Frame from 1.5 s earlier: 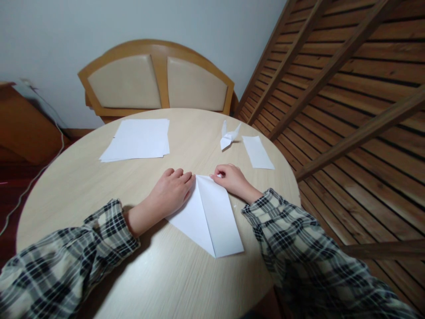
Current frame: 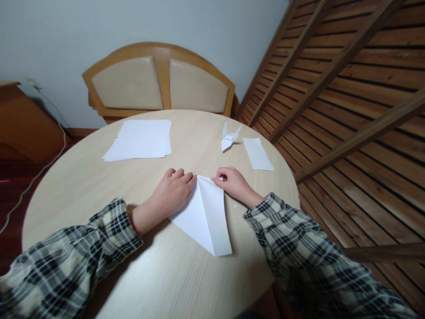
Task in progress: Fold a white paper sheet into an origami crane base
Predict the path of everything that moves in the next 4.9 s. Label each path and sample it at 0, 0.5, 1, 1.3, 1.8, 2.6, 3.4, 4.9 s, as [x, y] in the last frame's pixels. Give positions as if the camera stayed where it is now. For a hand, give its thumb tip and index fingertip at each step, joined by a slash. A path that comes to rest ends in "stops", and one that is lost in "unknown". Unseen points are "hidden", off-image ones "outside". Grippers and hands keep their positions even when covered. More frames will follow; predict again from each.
folded white paper sheet: [195, 214] [191, 215] [197, 208] [197, 208] [197, 209] [194, 199] stops
white paper strip: [215, 215] [219, 215] [225, 206] [224, 204] [222, 205] [217, 193] stops
left hand: [191, 186]/[194, 181] [193, 187]/[198, 178] [195, 190]/[197, 176] [195, 189]/[197, 174] [196, 190]/[196, 174] stops
right hand: [211, 178]/[218, 183] [213, 174]/[222, 178] [214, 168]/[223, 174] [215, 170]/[225, 177] [219, 174]/[227, 178] [216, 173]/[224, 181] [217, 172]/[224, 178] [221, 179]/[228, 181]

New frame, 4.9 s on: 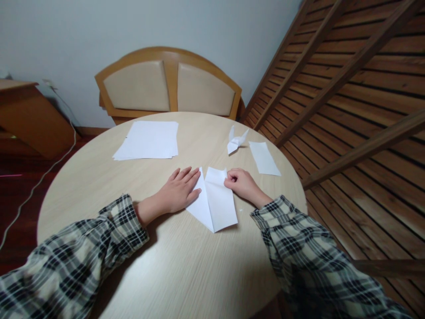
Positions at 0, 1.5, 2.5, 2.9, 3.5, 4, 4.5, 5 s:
right hand: [227, 182]/[233, 185] [222, 176]/[233, 184] [222, 175]/[230, 180] [222, 173]/[230, 180] [221, 171]/[228, 179] [222, 174]/[231, 180] stops

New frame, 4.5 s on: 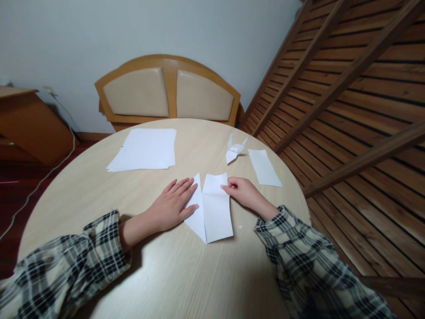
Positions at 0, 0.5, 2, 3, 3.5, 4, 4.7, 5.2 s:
folded white paper sheet: [196, 211] [195, 210] [194, 207] [194, 200] [193, 198] [193, 198] [193, 197] [191, 191]
white paper strip: [216, 207] [218, 205] [216, 206] [215, 194] [215, 194] [216, 192] [214, 190] [212, 186]
left hand: [198, 206]/[197, 186] [197, 207]/[197, 188] [193, 213]/[197, 189] [194, 215]/[198, 192] [194, 214]/[196, 190] [193, 215]/[196, 190] [193, 210]/[197, 190] [194, 207]/[195, 188]
right hand: [222, 186]/[232, 193] [219, 189]/[229, 196] [222, 201]/[235, 205] [220, 191]/[229, 198] stops

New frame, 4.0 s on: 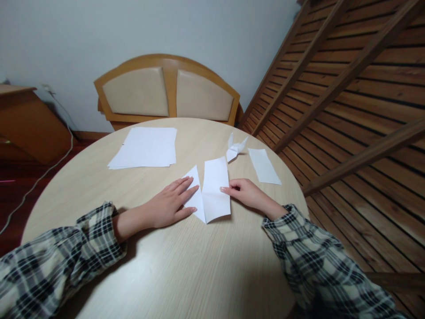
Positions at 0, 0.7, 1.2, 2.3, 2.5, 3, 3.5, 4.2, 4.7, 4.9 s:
folded white paper sheet: [194, 195] [194, 194] [192, 189] stops
right hand: [221, 190]/[231, 198] [221, 188]/[231, 196] [220, 189]/[231, 197] [218, 186]/[229, 194] [219, 186]/[231, 195] [222, 194]/[234, 199] [220, 191]/[236, 198] [222, 201]/[236, 204] [226, 207]/[239, 208] [223, 204]/[238, 206]

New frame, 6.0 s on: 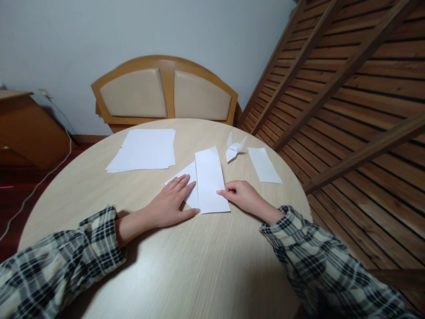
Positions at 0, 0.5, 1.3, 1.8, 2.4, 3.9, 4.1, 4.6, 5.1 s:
folded white paper sheet: [188, 185] [188, 185] [188, 185] [188, 185] [188, 185] hidden [188, 184] [189, 184] [194, 199]
white paper strip: [211, 181] [213, 184] [216, 182] [212, 182] [214, 188] [280, 132] [265, 155] [263, 163] [267, 164]
right hand: [217, 192]/[231, 200] [217, 194]/[234, 200] [219, 200]/[235, 205] [220, 202]/[236, 208] [223, 212]/[240, 214] [285, 149]/[274, 157] [279, 162]/[280, 168] [267, 159]/[270, 152] [211, 184]/[196, 175]

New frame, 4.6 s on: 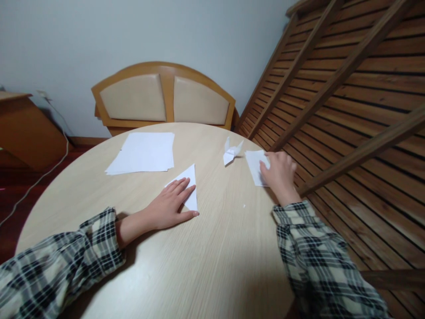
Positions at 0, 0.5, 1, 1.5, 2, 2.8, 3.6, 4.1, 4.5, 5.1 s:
folded white paper sheet: [188, 187] [192, 201] [191, 199] [185, 197] [196, 181] [202, 178] [205, 179] [193, 174] [197, 176] [199, 175]
left hand: [197, 215]/[195, 187] [190, 245]/[204, 202] [189, 209]/[188, 212] [168, 166]/[172, 178] [190, 196]/[179, 159] [195, 208]/[199, 183] [190, 201]/[195, 179] [162, 164]/[172, 166] unknown
right hand: [262, 163]/[265, 156] [208, 187]/[195, 178] [212, 190]/[199, 185] [201, 190]/[199, 191] [212, 174]/[213, 183] [211, 176]/[215, 180] [216, 171]/[223, 182] [216, 172]/[223, 181] [216, 178]/[213, 175] [218, 178]/[215, 176]

